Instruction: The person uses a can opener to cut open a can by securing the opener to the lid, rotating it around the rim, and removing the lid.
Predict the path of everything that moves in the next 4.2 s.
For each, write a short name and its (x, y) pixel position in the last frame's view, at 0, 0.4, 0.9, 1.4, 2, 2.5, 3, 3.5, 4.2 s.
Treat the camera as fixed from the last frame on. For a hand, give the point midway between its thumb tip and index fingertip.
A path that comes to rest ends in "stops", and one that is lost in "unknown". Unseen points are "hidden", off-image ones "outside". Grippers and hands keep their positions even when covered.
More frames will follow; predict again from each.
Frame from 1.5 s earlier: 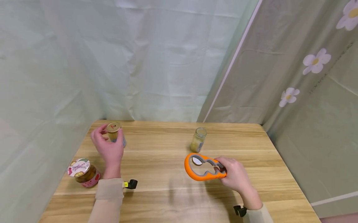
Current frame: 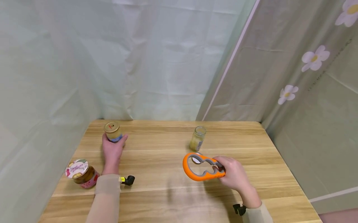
orange and gray jar opener: (204, 167) (203, 168) (204, 168) (205, 167) (203, 156) (194, 147) (182, 145) (176, 147) (175, 148)
glass jar with blue label and yellow contents: (115, 136) (116, 137) (118, 138) (128, 136) (153, 142) (166, 148) (174, 153) (178, 160) (177, 162)
gold metal jar lid with white underside: (112, 128) (113, 128) (115, 130) (125, 125) (152, 131) (167, 139) (176, 144) (181, 147) (181, 148)
left hand: (111, 132) (113, 133) (117, 132) (129, 132) (155, 140) (170, 147) (177, 151) (181, 153) (181, 157)
right hand: (208, 167) (208, 167) (209, 167) (210, 167) (209, 159) (202, 150) (192, 147) (187, 146) (187, 146)

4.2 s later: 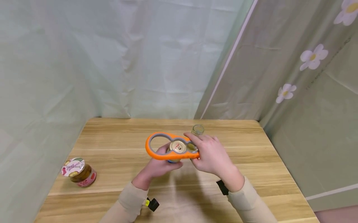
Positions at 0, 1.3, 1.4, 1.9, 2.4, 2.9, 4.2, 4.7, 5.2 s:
orange and gray jar opener: (172, 147) (172, 148) (171, 148) (170, 153) (171, 154) (171, 155) (174, 157) (179, 147) (188, 139)
glass jar with blue label and yellow contents: (175, 160) (173, 162) (174, 162) (174, 167) (175, 168) (175, 169) (177, 172) (178, 167) (179, 163)
gold metal jar lid with white underside: (178, 147) (178, 148) (178, 148) (178, 153) (177, 154) (179, 155) (180, 155) (185, 148) (192, 141)
left hand: (179, 156) (178, 159) (178, 161) (178, 164) (178, 166) (179, 165) (182, 168) (181, 173) (180, 171)
right hand: (184, 145) (188, 152) (187, 152) (187, 153) (186, 152) (187, 153) (190, 156) (190, 152) (197, 147)

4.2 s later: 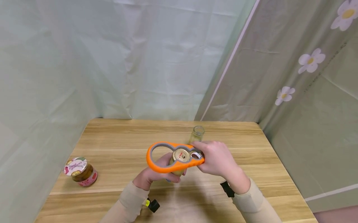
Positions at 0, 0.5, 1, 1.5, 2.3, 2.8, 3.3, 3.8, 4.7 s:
orange and gray jar opener: (175, 157) (180, 147) (188, 139) (192, 137) (194, 140) (194, 141) (197, 142) (199, 142) (201, 143)
glass jar with blue label and yellow contents: (178, 172) (179, 167) (179, 163) (179, 159) (176, 154) (174, 150) (170, 147) (171, 143) (172, 137)
gold metal jar lid with white underside: (181, 155) (186, 148) (193, 141) (196, 139) (198, 144) (199, 145) (202, 145) (204, 146) (205, 147)
left hand: (182, 168) (182, 173) (181, 171) (182, 166) (178, 156) (177, 152) (173, 147) (173, 141) (172, 134)
right hand: (190, 156) (191, 152) (198, 147) (199, 146) (202, 150) (202, 150) (204, 151) (207, 153) (208, 154)

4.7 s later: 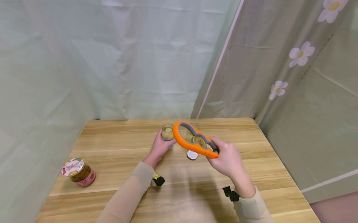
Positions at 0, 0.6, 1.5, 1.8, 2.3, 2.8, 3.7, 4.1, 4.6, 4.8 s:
orange and gray jar opener: (195, 139) (193, 140) (192, 141) (193, 142) (193, 142) (193, 143) (191, 144) (188, 145) stops
gold metal jar lid with white underside: (199, 143) (197, 143) (196, 144) (197, 145) (197, 145) (197, 145) (195, 147) (192, 147) stops
left hand: (168, 133) (168, 132) (167, 133) (167, 132) (164, 132) (164, 134) (149, 135) (145, 132) (161, 138) (166, 141)
right hand: (202, 150) (200, 150) (197, 150) (199, 151) (199, 152) (199, 152) (197, 154) (196, 154) (194, 153) (194, 151)

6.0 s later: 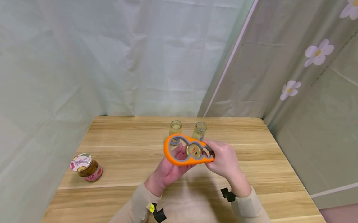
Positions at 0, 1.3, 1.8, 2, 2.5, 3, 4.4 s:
gold metal jar lid with white underside: (194, 151) (192, 155) (192, 155) (192, 156) (190, 154) (190, 154) (180, 149)

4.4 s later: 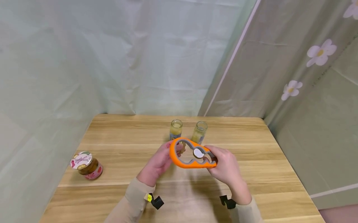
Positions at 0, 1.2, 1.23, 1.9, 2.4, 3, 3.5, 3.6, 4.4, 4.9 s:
orange and gray jar opener: (192, 154) (197, 154) (197, 154) (197, 156) (197, 157) (196, 159) stops
left hand: (177, 146) (176, 148) (176, 148) (175, 151) (172, 149) (173, 150) stops

